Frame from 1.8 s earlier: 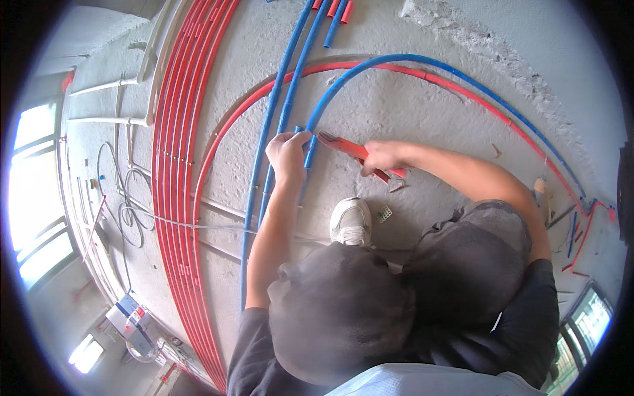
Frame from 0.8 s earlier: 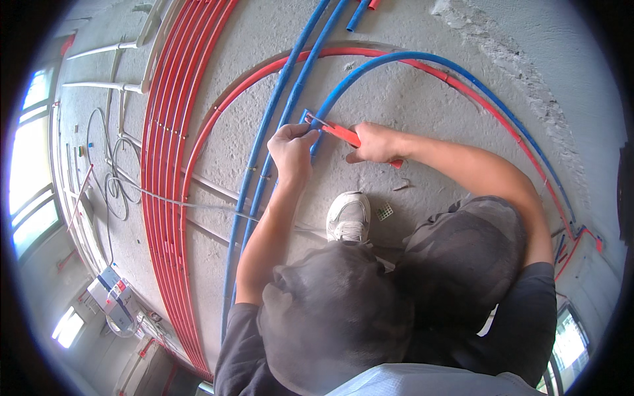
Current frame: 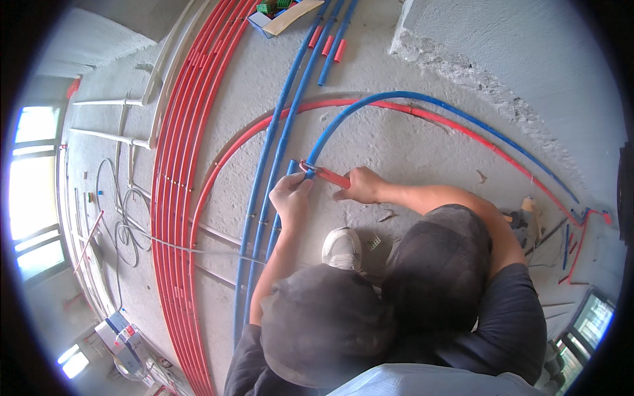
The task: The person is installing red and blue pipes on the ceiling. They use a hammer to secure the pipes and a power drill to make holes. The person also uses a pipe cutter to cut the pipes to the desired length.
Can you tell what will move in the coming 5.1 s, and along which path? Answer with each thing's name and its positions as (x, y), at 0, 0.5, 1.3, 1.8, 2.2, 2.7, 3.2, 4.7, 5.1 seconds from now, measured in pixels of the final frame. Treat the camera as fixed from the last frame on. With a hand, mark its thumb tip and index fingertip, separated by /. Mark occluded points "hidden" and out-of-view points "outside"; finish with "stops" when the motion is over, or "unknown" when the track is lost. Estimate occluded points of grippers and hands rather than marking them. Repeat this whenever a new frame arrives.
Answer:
red pipe cutter: (331, 177) (412, 198) stops
curved blue pipe: (416, 96) (406, 95) (378, 100) (378, 100) (388, 95) (383, 97) (393, 98) (378, 97) (370, 98)
blue pipe coupling: hidden hidden hidden (308, 146) (295, 176) (312, 180) (318, 180) (323, 166) (319, 170)
left hand: (308, 182)/(304, 176) (328, 153)/(321, 150) (275, 102)/(267, 99) (299, 133)/(291, 125) (301, 175)/(299, 170) (305, 173)/(319, 176) (328, 188)/(324, 197) (319, 190)/(309, 179) (318, 187)/(311, 179)
right hand: (338, 201)/(352, 193) (398, 138)/(405, 130) outside (311, 146)/(311, 144) (332, 147)/(323, 138) (336, 154)/(324, 146) (332, 167)/(339, 153) (332, 149)/(345, 137) (329, 151)/(341, 138)

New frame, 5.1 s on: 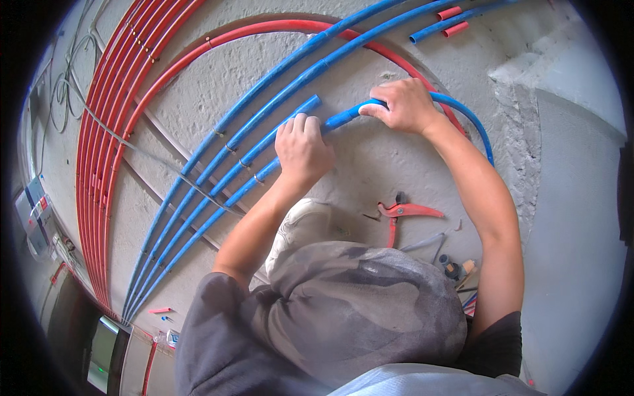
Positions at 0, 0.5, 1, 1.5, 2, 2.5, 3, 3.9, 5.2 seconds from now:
curved blue pipe: (448, 100) (442, 96) (453, 108) (464, 117) (459, 117) (459, 119) (454, 115) (464, 132) (464, 132)
blue pipe coupling: (335, 122) (333, 121) (359, 108) (341, 120) (344, 118) (345, 119) (344, 117) hidden hidden
left hand: (319, 138)/(318, 126) (322, 139)/(320, 123) (345, 126)/(338, 118) (338, 131)/(328, 127) (338, 131)/(330, 130) (342, 131)/(335, 128) (341, 130)/(331, 129) (367, 139)/(370, 127) (496, 169)/(488, 161)
right hand: (362, 112)/(383, 106) (353, 116)/(378, 106) (372, 113)/(389, 105) (395, 99)/(416, 103) (391, 104)/(418, 106) (391, 103)/(416, 106) (389, 102)/(413, 104) (522, 171)/(524, 162) (461, 268)/(454, 263)

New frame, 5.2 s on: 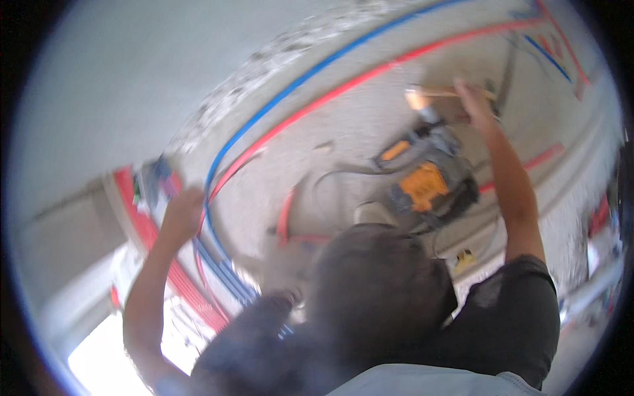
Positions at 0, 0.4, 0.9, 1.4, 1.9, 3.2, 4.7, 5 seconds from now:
curved blue pipe: (277, 99) (277, 99) (277, 99) (272, 121) (254, 140) (266, 128) (200, 198) (200, 198)
straight blue pipe: (174, 186) (174, 186) (174, 186) (174, 186) (174, 186) (174, 186) (185, 191) (187, 196)
wooden-handled hammer: (444, 94) (482, 84) (474, 88) hidden hidden hidden hidden hidden
left hand: (198, 204)/(202, 202) (245, 140)/(244, 134) (307, 165)/(306, 158) (218, 184)/(211, 175) (217, 208)/(215, 209) (209, 278)/(209, 278) (237, 263)/(231, 261) (241, 261)/(233, 259)
right hand: (459, 84)/(458, 91) (476, 92)/(488, 81) (468, 87)/(475, 77) (370, 47)/(362, 39) (386, 53)/(381, 45) (398, 45)/(391, 37) (208, 229)/(218, 225) (213, 233)/(222, 230)

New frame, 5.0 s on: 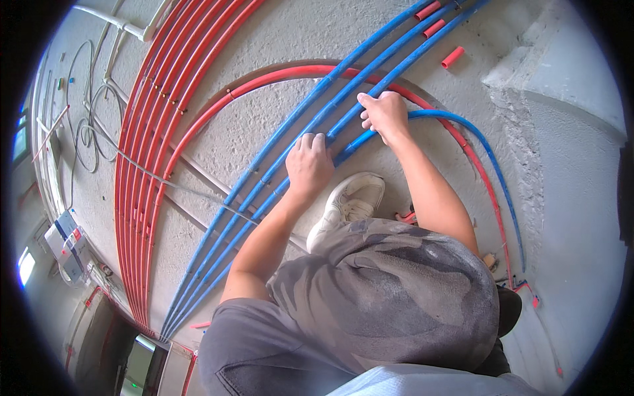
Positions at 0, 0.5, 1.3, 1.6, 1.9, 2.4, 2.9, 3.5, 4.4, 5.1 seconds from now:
straight blue pipe: (418, 52) (419, 52) (417, 53) (426, 46) (432, 41) (446, 33) (442, 36) (440, 37) stops
left hand: (327, 151)/(322, 136) (326, 150)/(322, 138) (325, 151)/(322, 137) (343, 139)/(336, 129) (341, 129)/(334, 127) (337, 130)/(327, 130) (343, 123)/(332, 118) (334, 127)/(326, 124) (319, 139)/(316, 136) (335, 196)/(335, 195)
right hand: (359, 96)/(365, 107) (361, 98)/(364, 111) (357, 99)/(360, 113) (360, 98)/(362, 117) (364, 85)/(370, 102) (359, 89)/(363, 102) (361, 83)/(365, 97) (355, 90)/(358, 101) (428, 121)/(423, 133) (398, 140)/(400, 152)

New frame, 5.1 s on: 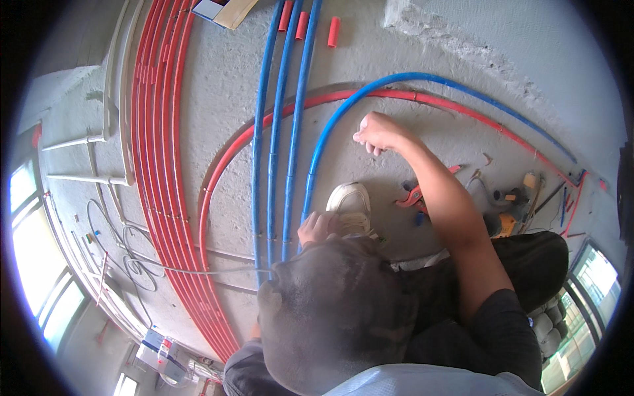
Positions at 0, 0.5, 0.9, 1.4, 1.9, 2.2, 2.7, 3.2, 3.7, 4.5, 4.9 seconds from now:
curved blue pipe: (432, 78) (432, 78) (432, 78) (444, 83) (460, 93) (449, 92) (447, 93) (433, 91) (431, 90) (384, 77) (400, 72)
left hand: (331, 218)/(331, 218) (354, 213)/(349, 209) (337, 184)/(334, 181) (320, 132)/(317, 124) (311, 131)/(306, 129) (302, 133)/(295, 131) (303, 133)/(295, 132) (309, 135)/(302, 131) (309, 133)/(302, 130) (336, 174)/(319, 157) (303, 217)/(298, 214)
right hand: (356, 137)/(366, 145) (392, 126)/(406, 130) (506, 154)/(514, 150) (522, 183)/(525, 178) (509, 121)/(509, 112) (509, 125)/(512, 120) (509, 127)/(513, 126) (511, 129)/(515, 125) (509, 128)/(513, 124) (520, 125)/(524, 123) (522, 125)/(525, 122)

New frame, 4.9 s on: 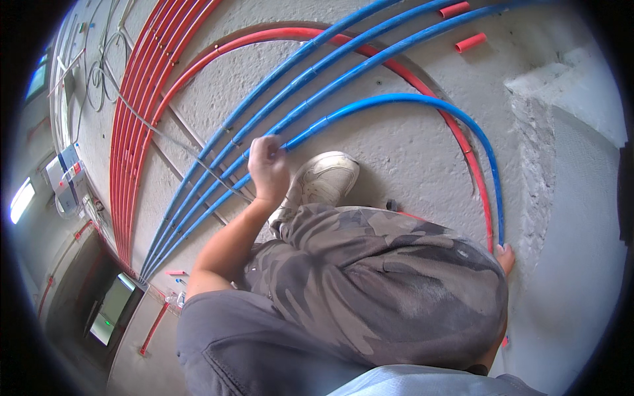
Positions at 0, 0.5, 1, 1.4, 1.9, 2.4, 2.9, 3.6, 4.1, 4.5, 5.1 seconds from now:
curved blue pipe: (456, 112) (454, 107) (456, 108) (462, 114) (464, 145) (477, 165) (452, 143) (440, 103) (456, 101) (461, 110) (451, 136)
left hand: (281, 148)/(280, 140) (268, 168)/(262, 153) (318, 140)/(310, 125) (317, 137)/(309, 128) (291, 124)/(284, 112) (290, 99)/(284, 89) (284, 98)/(277, 89) (320, 170)/(310, 168) (323, 169)/(318, 167) (293, 153)/(290, 139) (472, 200)/(481, 199)
right hand: (499, 246)/(503, 247) (500, 244)/(503, 246) (500, 244)/(503, 245) (500, 245)/(503, 246) (491, 241)/(495, 242) (491, 239)/(493, 246) (491, 238)/(493, 245) (495, 240)/(498, 242) (500, 243)/(503, 247) (500, 244)/(504, 248) (488, 234)/(492, 235)

